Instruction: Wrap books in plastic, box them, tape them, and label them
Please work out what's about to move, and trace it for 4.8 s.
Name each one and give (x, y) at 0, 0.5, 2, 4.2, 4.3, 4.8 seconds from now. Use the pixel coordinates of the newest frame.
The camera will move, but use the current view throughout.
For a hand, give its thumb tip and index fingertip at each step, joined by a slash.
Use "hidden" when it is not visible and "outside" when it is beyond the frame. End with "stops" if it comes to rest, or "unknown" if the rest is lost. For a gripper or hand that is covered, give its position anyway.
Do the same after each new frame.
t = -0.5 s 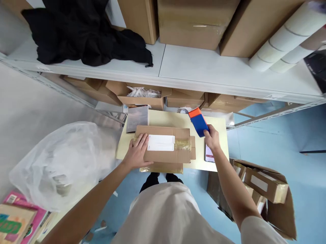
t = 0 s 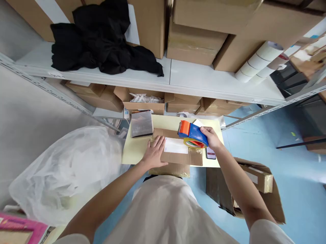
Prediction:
blue and orange tape dispenser: (193, 134) (188, 139) (185, 141) (185, 146) (186, 146) (192, 146)
left hand: (167, 164)/(166, 140) (174, 136)/(174, 134) (167, 135)/(168, 139) (151, 147)/(156, 144) (155, 153)/(152, 139) (162, 167)/(164, 135)
right hand: (201, 127)/(202, 136) (192, 134)/(197, 142) (190, 138)/(195, 143) (188, 142)/(196, 148) (188, 141)/(197, 148) (192, 141)/(204, 145)

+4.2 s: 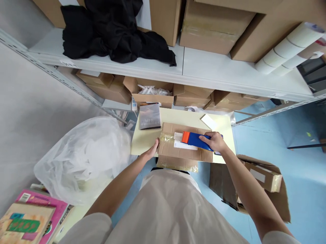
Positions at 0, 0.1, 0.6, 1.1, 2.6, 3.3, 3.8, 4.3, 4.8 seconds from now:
cardboard box: (179, 146) (180, 147) (183, 146) (188, 144) (188, 143) (186, 144) (176, 139) (173, 136) (171, 136)
blue and orange tape dispenser: (196, 140) (197, 141) (203, 141) (226, 146) (219, 144) (220, 139) (212, 138) (206, 141) (206, 143)
left hand: (161, 140)/(165, 137) (165, 145)/(161, 132) (171, 160)/(173, 128) (177, 158)/(178, 131) (212, 164)/(212, 147) (205, 149)/(203, 127) (192, 133)/(183, 116) (187, 127)/(179, 112) (160, 149)/(147, 140)
right hand: (200, 136)/(207, 143) (200, 136)/(208, 143) (204, 136)/(216, 141) (229, 143)/(236, 148) (220, 144)/(222, 147) (225, 148)/(224, 144) (213, 147)/(214, 145) (200, 148)/(201, 146) (195, 141)/(196, 130)

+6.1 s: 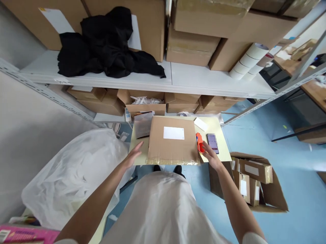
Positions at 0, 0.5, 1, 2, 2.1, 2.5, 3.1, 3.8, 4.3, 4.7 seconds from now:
cardboard box: (173, 140) (172, 138) (179, 146) (178, 147) (177, 151) (177, 140) (181, 139) stops
plastic-wrapped book: (143, 125) (143, 125) (143, 125) (143, 125) (143, 125) (143, 125) (143, 125) (136, 122) (128, 118) (136, 114)
left hand: (143, 150)/(144, 141) (159, 154)/(147, 135) (145, 138)/(148, 138) (159, 166)/(147, 142) (159, 171)/(147, 143) (164, 164)/(150, 141) (147, 150)/(148, 144) unknown
right hand: (201, 154)/(202, 141) (197, 152)/(189, 147) (202, 124)/(197, 125) (195, 168)/(203, 147) (193, 171)/(200, 147) (186, 160)/(184, 134) (148, 145)/(153, 129) (152, 146)/(153, 130) (151, 146)/(153, 130) (159, 149)/(161, 134)

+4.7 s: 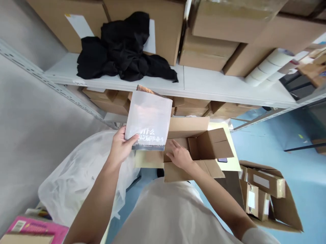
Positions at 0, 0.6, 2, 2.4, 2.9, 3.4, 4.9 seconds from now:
cardboard box: (193, 148) (187, 157) (191, 148) (188, 142) (188, 140) (188, 138) (182, 141)
plastic-wrapped book: (149, 120) (189, 142) (189, 145) (189, 145) (189, 145) (189, 145) hidden
left hand: (140, 135)/(135, 129) (178, 140)/(179, 136) (163, 183)/(169, 150) (163, 161)/(169, 150) (166, 147)/(164, 138) (175, 147)/(169, 133) (177, 158)/(176, 133)
right hand: (168, 155)/(171, 140) (202, 165)/(211, 145) (221, 162)/(210, 149) (217, 160)/(210, 142) (209, 144)/(207, 136) (201, 145)/(202, 131) (200, 143)/(206, 133)

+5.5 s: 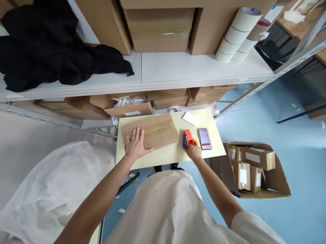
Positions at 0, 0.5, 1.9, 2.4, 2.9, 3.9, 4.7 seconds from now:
cardboard box: (150, 134) (148, 130) (157, 144) (157, 144) (159, 144) (163, 142) (145, 139)
blue and orange tape dispenser: (189, 140) (196, 130) (166, 135) (168, 138) (167, 138) (201, 136) (184, 132)
left hand: (153, 148)/(143, 129) (151, 143)/(139, 126) (136, 136)/(136, 140) (135, 143)/(137, 145) unknown
right hand: (184, 150)/(187, 146) (201, 135)/(200, 138) (172, 129)/(181, 135) (172, 132)/(183, 135) (173, 132)/(183, 136) (204, 131)/(212, 136) (188, 129)/(196, 132)

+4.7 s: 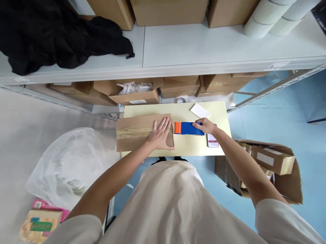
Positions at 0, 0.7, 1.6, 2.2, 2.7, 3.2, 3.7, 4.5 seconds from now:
cardboard box: (145, 133) (144, 133) (142, 127) (144, 127) (145, 130) (147, 129) (143, 131) (176, 124)
blue and orange tape dispenser: (188, 129) (182, 128) (193, 137) (189, 140) (189, 140) (189, 140) (189, 140) (194, 132)
left hand: (174, 149)/(171, 122) (177, 152)/(175, 131) (163, 137)/(164, 122) (137, 144)/(125, 133) (124, 121)/(122, 119) (134, 119)/(130, 110) (141, 131)/(139, 113) (178, 121)/(177, 109)
right hand: (193, 125)/(202, 129) (181, 124)/(187, 124) (190, 144)/(192, 142) (178, 135)/(180, 124) (174, 119)/(177, 120) (171, 125)/(176, 122) (169, 138)/(176, 132) (194, 142)/(192, 140)

